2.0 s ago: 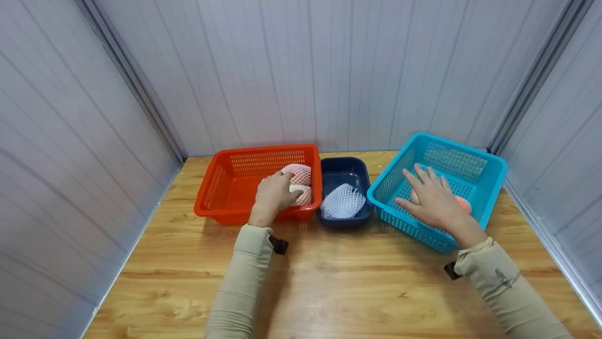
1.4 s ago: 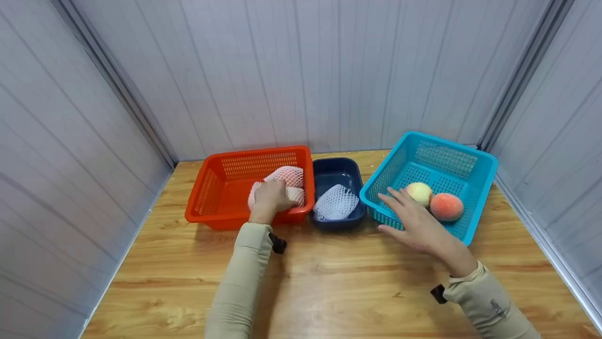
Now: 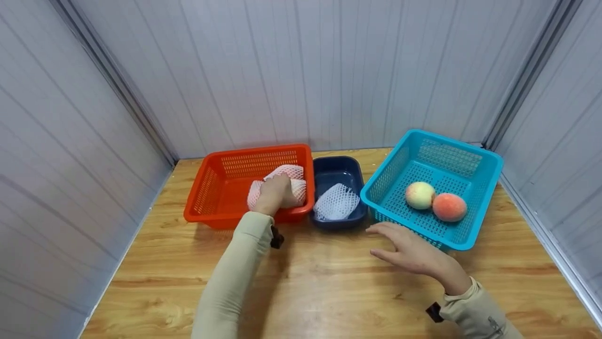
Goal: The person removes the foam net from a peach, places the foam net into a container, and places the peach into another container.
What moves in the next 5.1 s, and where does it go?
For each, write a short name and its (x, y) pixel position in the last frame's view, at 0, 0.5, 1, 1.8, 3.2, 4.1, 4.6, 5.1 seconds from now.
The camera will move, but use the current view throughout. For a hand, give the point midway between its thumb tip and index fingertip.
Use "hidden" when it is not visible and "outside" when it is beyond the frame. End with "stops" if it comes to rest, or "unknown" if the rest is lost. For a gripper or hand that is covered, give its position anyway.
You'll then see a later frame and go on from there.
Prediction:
yellow-pink peach: (294, 192) (294, 187) (298, 184) (319, 213) (345, 247) (348, 247) stops
white foam net: (296, 192) (296, 187) (300, 184) (321, 213) (347, 247) stops
left hand: (292, 195) (292, 189) (294, 184) (314, 212) (339, 245) (344, 243) (344, 244) (339, 239)
right hand: (365, 239) (362, 241) (347, 236) (349, 247) (379, 252) (380, 255) stops

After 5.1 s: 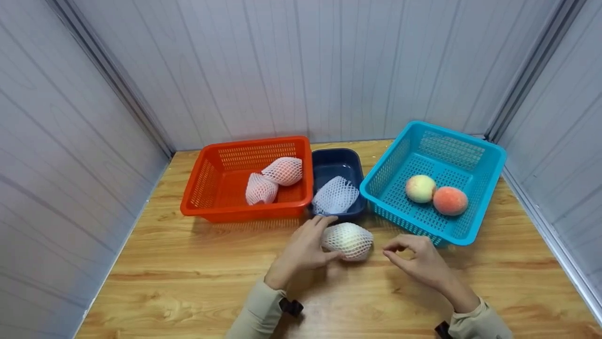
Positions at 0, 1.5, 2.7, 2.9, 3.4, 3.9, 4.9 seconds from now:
right hand: (381, 251) (374, 252) (377, 248) (376, 249) (368, 238) (356, 242) (358, 249)

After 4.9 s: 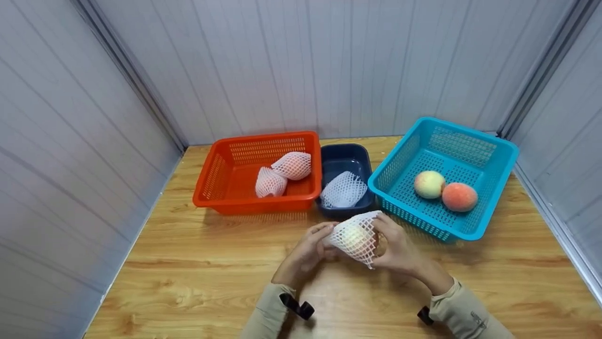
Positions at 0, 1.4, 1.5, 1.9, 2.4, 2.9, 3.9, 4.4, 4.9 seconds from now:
yellow-pink peach: (357, 238) (374, 247) (376, 247) (383, 246) (391, 245) (393, 244) (395, 245) (398, 241) (398, 240)
white foam net: (356, 237) (356, 241) (355, 241) (350, 241) (348, 239) (347, 236) (340, 172) (344, 169) (345, 179)
left hand: (335, 225) (338, 235) (337, 235) (333, 235) (329, 234) (327, 233) (324, 187) (336, 182) (343, 190)
right hand: (365, 242) (372, 248) (373, 247) (381, 250) (389, 250) (392, 249) (394, 248) stops

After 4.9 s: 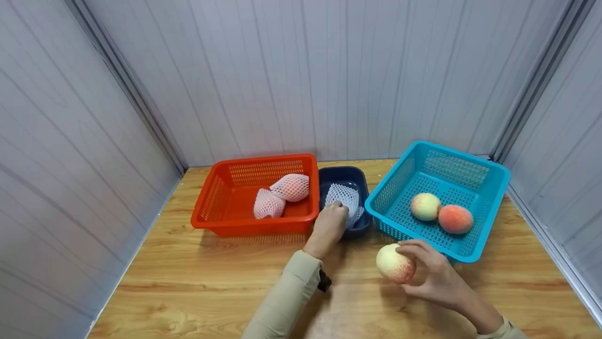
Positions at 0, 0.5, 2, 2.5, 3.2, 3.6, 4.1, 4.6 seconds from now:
yellow-pink peach: (396, 263) (393, 262) (414, 239) (438, 220) (440, 225) (441, 230) (439, 234) (437, 236)
left hand: (341, 211) (351, 221) (350, 220) (345, 230) (339, 236) (336, 246) (338, 252) (339, 259)
right hand: (395, 267) (392, 266) (411, 242) (433, 221) (434, 225) (435, 229) (434, 234) (433, 236)

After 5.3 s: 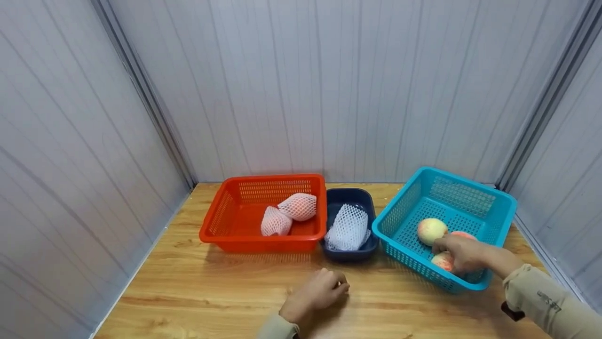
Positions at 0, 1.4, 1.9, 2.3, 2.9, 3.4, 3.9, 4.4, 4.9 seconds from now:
left hand: (345, 287) (339, 287) (340, 287) (333, 282) (328, 278) (317, 272) (307, 269) (308, 273) (309, 277)
right hand: (438, 262) (433, 246) (421, 259) (404, 275) (392, 278) (379, 276) (357, 268) (332, 249) (315, 238)

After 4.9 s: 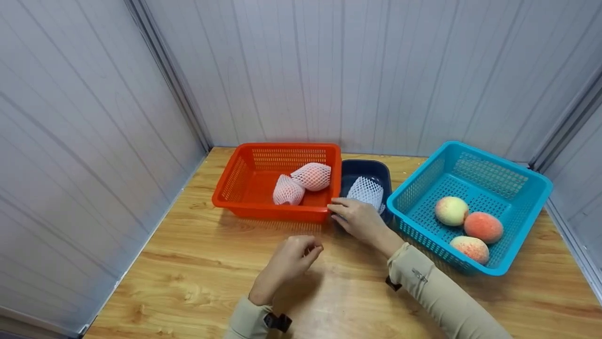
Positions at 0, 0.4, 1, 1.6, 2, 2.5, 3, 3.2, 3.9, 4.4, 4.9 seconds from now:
pink peach wrapped in foam net: (288, 191) (288, 191) (288, 191) (288, 191) (291, 190) (292, 189) (290, 185) (289, 184) (294, 176) (306, 171) (312, 178)
left hand: (318, 248) (318, 244) (296, 199) (286, 176) (289, 186) (289, 192) (283, 185) (283, 183) (290, 177) (298, 176) (303, 180)

